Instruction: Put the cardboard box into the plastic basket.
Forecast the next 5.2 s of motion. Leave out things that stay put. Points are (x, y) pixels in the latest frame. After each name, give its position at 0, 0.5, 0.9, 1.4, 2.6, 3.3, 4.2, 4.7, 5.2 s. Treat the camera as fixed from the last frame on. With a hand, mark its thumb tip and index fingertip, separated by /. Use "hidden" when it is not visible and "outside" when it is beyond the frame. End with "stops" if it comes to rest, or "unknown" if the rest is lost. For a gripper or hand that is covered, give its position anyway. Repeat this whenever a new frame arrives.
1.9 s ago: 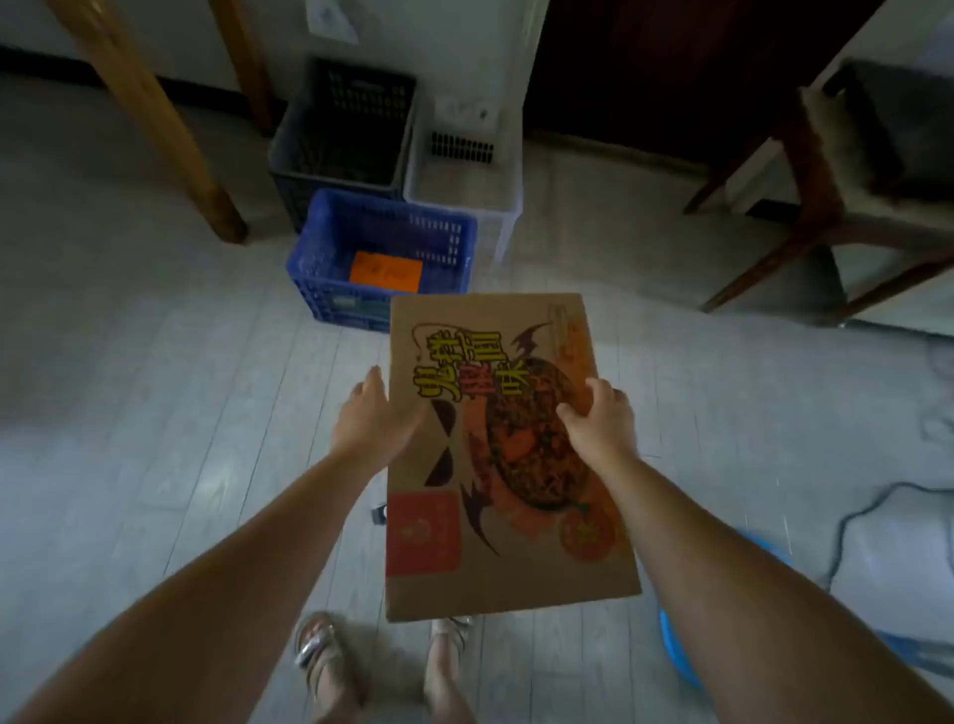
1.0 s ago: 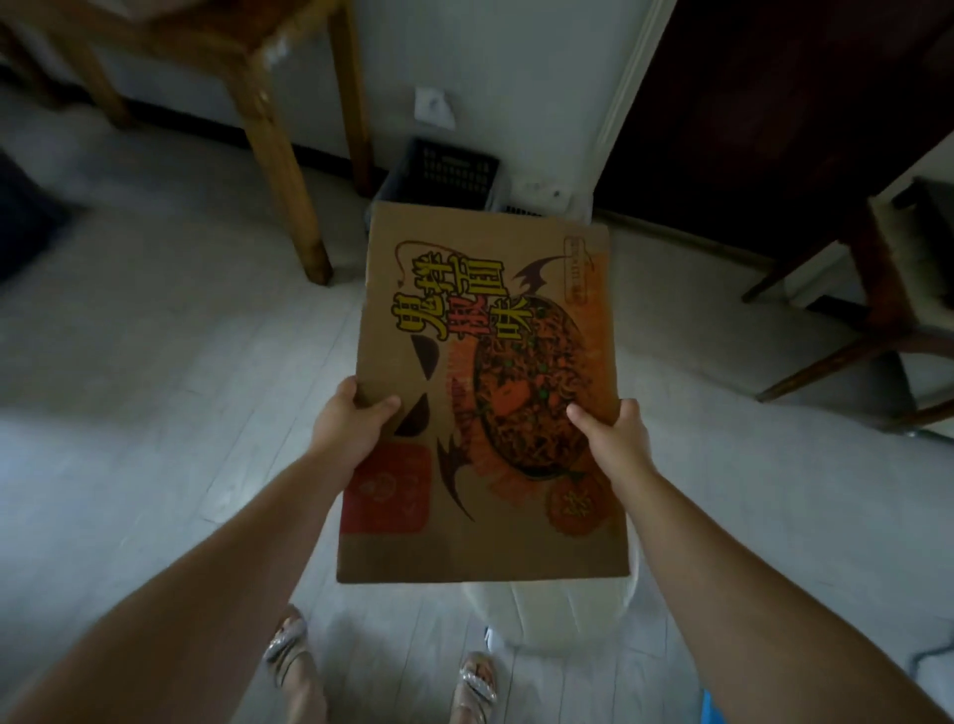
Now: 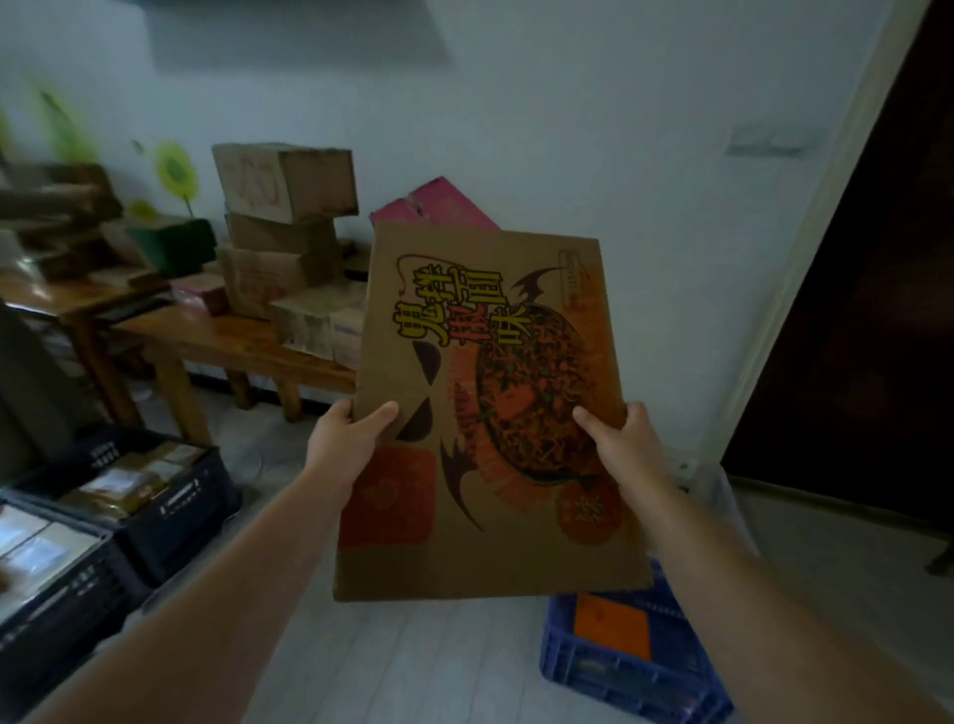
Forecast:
flat cardboard box with noodle picture: (490, 409) (393, 251) (347, 224) (320, 191) (223, 106) (276, 152) (377, 219) (548, 273) (648, 315)
left hand: (392, 397)/(377, 396) (326, 275)/(320, 266) (314, 249)/(310, 234) (302, 218)/(310, 211) (219, 161)/(251, 169) (283, 165)/(294, 158) (354, 219)/(370, 205) (503, 266)/(506, 261) (594, 301)/(594, 297)
right hand: (574, 400)/(608, 402) (470, 268)/(503, 275) (436, 253)/(465, 257) (420, 220)/(451, 227) (346, 158)/(379, 183) (405, 158)/(425, 158) (466, 242)/(512, 244) (629, 301)/(663, 295) (709, 345)/(738, 346)

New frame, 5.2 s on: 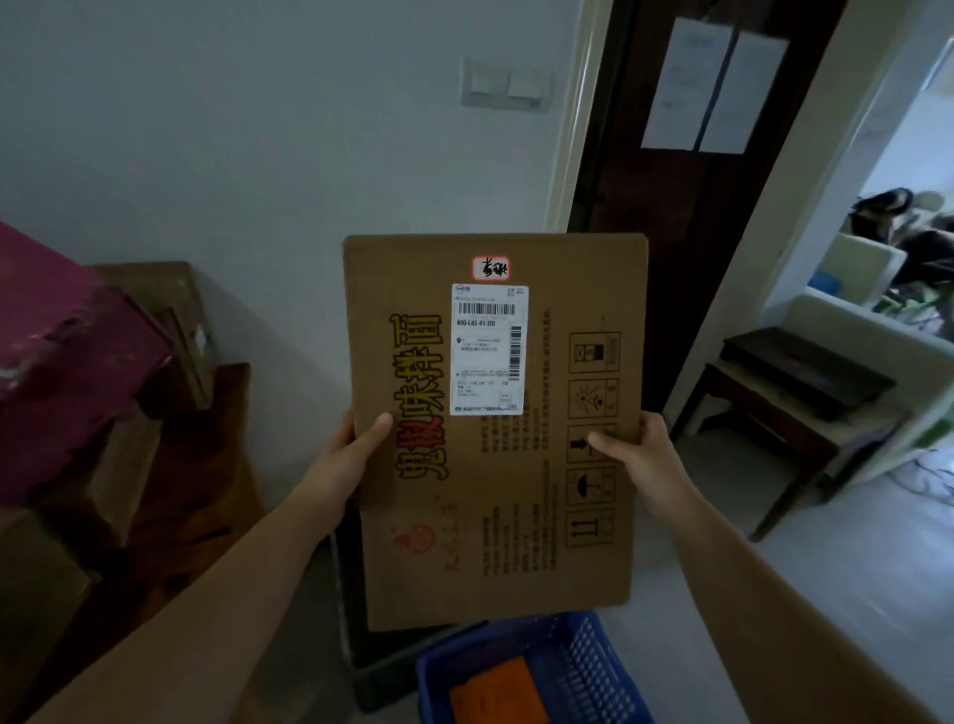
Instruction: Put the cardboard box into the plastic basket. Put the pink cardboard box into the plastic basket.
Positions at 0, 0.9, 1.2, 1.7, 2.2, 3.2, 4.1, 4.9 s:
flat cardboard box with noodle picture: (498, 428) (531, 432) (530, 484) (526, 517) (521, 520) (477, 511) stops
pink cardboard box: (67, 358) (67, 358) (67, 358) (67, 358) (67, 358) (67, 358) (56, 325) (95, 354)
left hand: (389, 416)/(382, 400) (488, 438)/(475, 443) (491, 488)/(483, 492) (485, 519)/(477, 530) (496, 522)/(482, 519) (418, 370)/(404, 363) outside outside
right hand: (587, 438)/(609, 416) (575, 429)/(582, 421) (565, 477)/(571, 470) (557, 505)/(564, 498) (556, 529)/(556, 516) (451, 360)/(459, 348) outside/(38, 326) (85, 291)/(136, 281)

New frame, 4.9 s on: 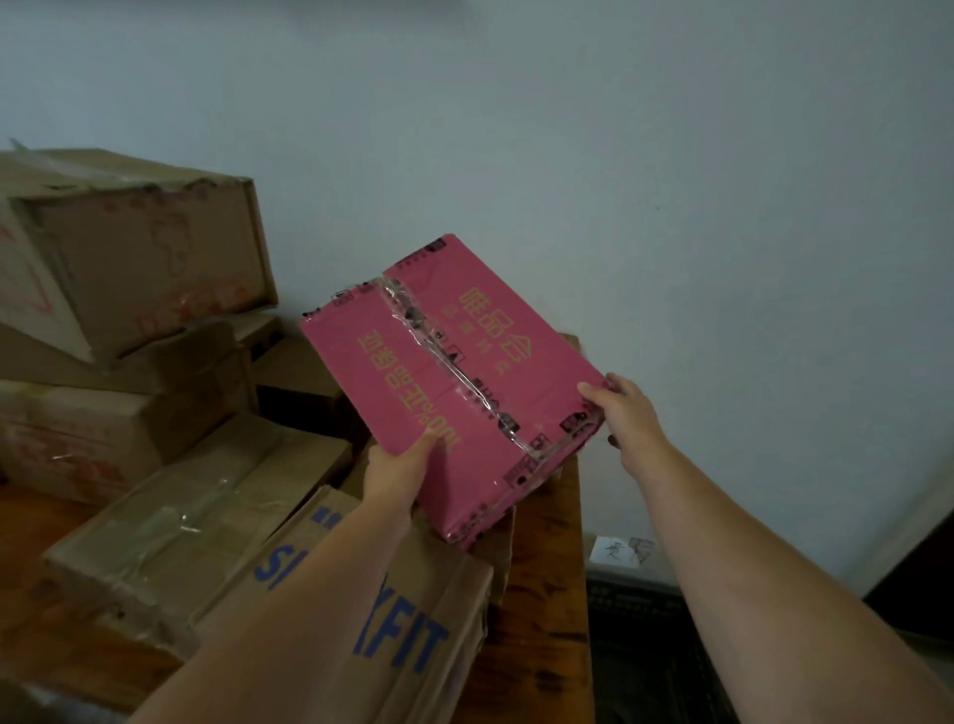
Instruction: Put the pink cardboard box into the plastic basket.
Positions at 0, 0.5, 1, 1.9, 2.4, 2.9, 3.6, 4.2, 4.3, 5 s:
pink cardboard box: (455, 384) (483, 309) (559, 308) (684, 311) (724, 320) (718, 427) (724, 482) (843, 621) (879, 636) (931, 657)
left hand: (434, 428)/(402, 440) (444, 406)/(408, 384) (398, 360)/(444, 355) (561, 399)/(536, 304) (625, 355)/(600, 306) (652, 376)/(625, 286) (636, 449)/(621, 409) (835, 650)/(776, 583) (880, 671)/(819, 615) outside/(915, 612)
right hand: (575, 383)/(598, 374) (614, 363)/(634, 358) (697, 347)/(727, 359) (885, 367)/(913, 312) (918, 414)/outside (937, 446)/outside outside outside outside outside

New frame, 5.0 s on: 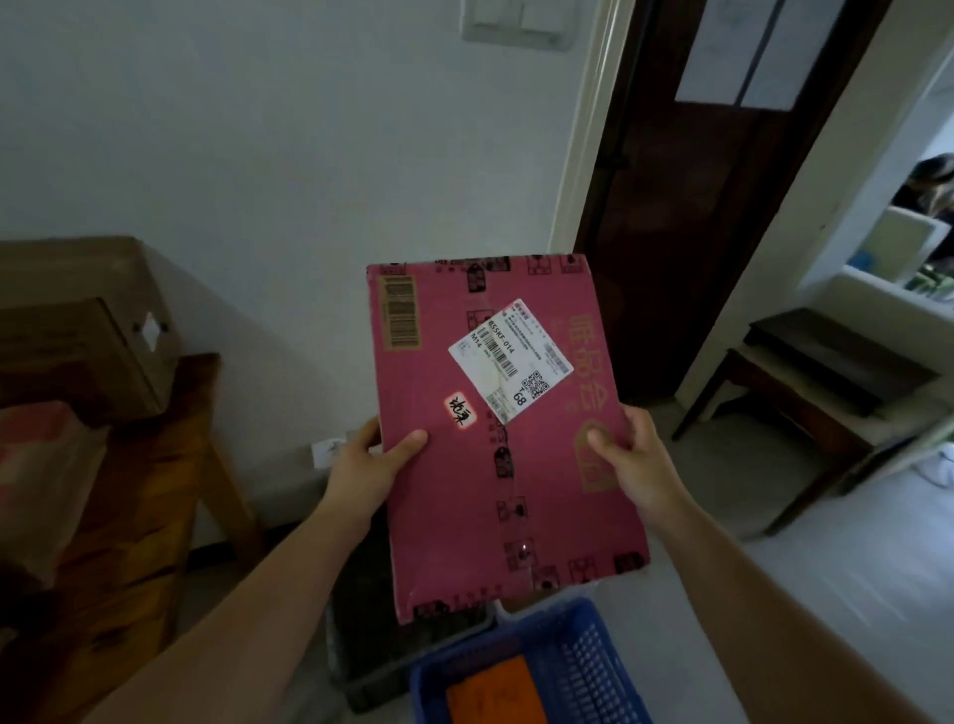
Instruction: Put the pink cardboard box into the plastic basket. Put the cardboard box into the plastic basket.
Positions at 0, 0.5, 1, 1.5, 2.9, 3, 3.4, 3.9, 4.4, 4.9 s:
pink cardboard box: (501, 433) (531, 446) (529, 509) (515, 534) (509, 493) (493, 487) stops
left hand: (424, 430)/(405, 410) (498, 425)/(487, 418) (500, 500)/(494, 499) (483, 518)/(473, 523) (501, 497)/(485, 487) (500, 481)/(476, 474) (471, 413)/(450, 403) (228, 382)/(160, 346) outside outside
right hand: (587, 430)/(604, 408) (593, 418)/(599, 402) (573, 486)/(574, 474) (549, 502)/(548, 495) (547, 494)/(551, 486) (544, 481)/(550, 473) (506, 410)/(515, 402) (337, 356)/(349, 330) outside outside/(62, 332)

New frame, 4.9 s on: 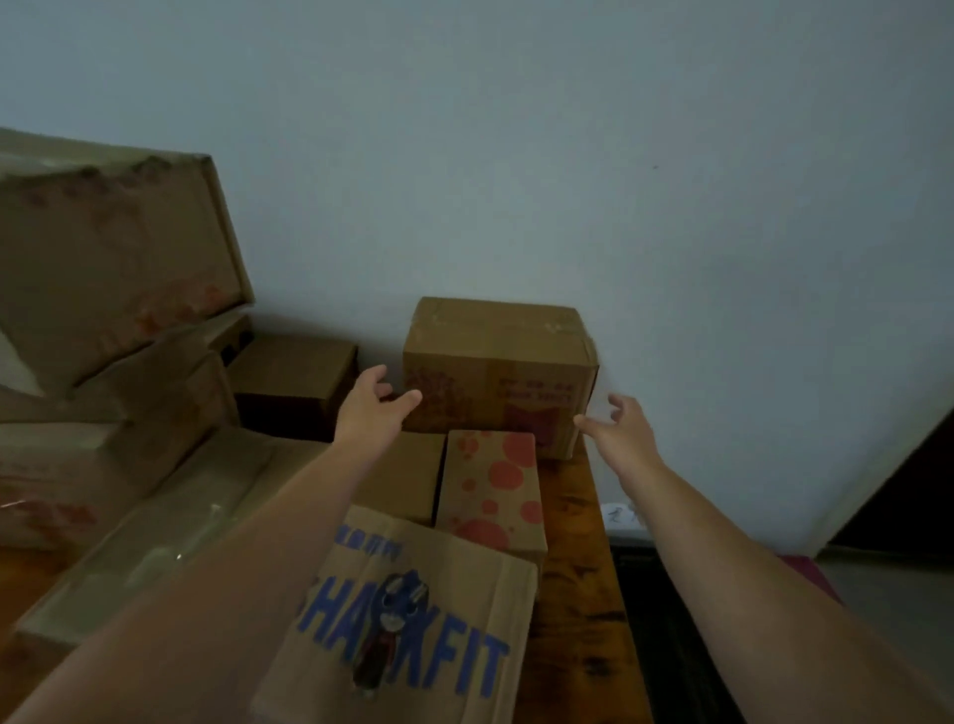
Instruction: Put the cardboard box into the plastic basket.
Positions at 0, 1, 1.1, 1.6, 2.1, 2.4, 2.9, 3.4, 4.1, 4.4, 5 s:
brown cardboard box with purple print: (499, 373) (509, 347) (515, 334) (549, 326) (546, 348) (548, 357) (538, 420) (562, 420) (801, 472) outside outside
left hand: (416, 386)/(381, 362) (433, 367)/(412, 337) (430, 356)/(410, 322) (394, 349)/(388, 303) (392, 336)/(383, 318) (371, 352)/(403, 343) (379, 354)/(384, 359) (410, 399)/(407, 365) (665, 448)/(649, 424) (929, 551)/(868, 514) (876, 510)/(834, 507)
right hand: (574, 411)/(609, 393) (560, 388)/(592, 357) (568, 379)/(605, 346) (620, 407)/(674, 369) (674, 405)/(694, 371) (694, 380)/(689, 380) (734, 375)/(684, 383) (711, 466)/(735, 408) outside outside outside

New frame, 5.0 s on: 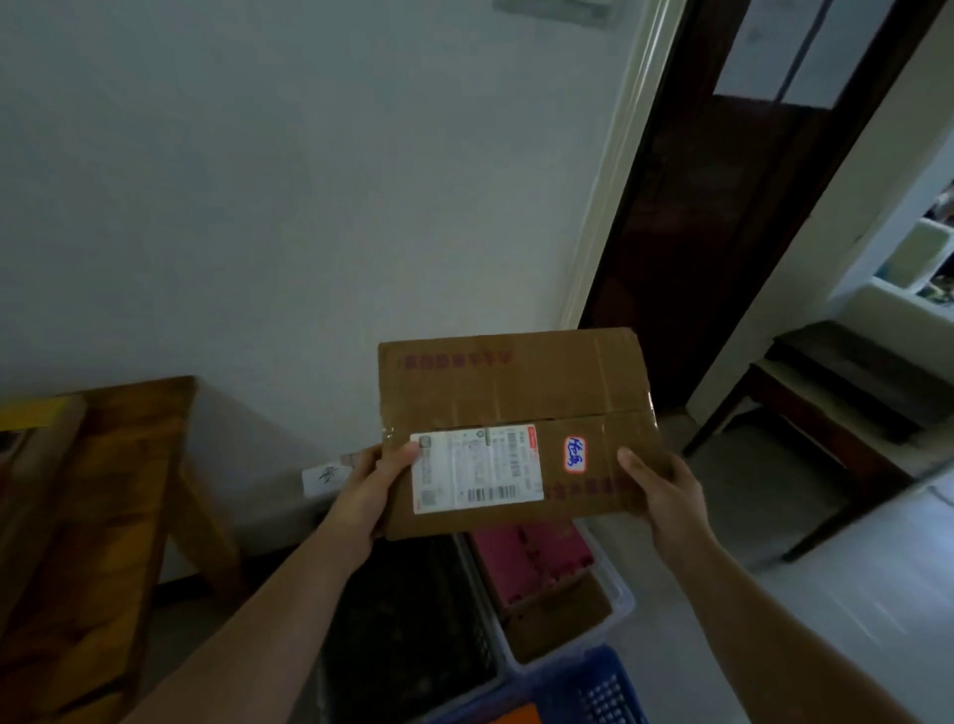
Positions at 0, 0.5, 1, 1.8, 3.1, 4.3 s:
brown cardboard box with purple print: (517, 431) (505, 424) (502, 446) stops
left hand: (416, 442)/(402, 443) (455, 432)/(446, 432) (462, 451)/(456, 454) (450, 429)/(419, 437) outside unknown
right hand: (615, 453)/(631, 448) (571, 427)/(580, 422) (553, 444)/(557, 441) (529, 434)/(549, 436) outside outside

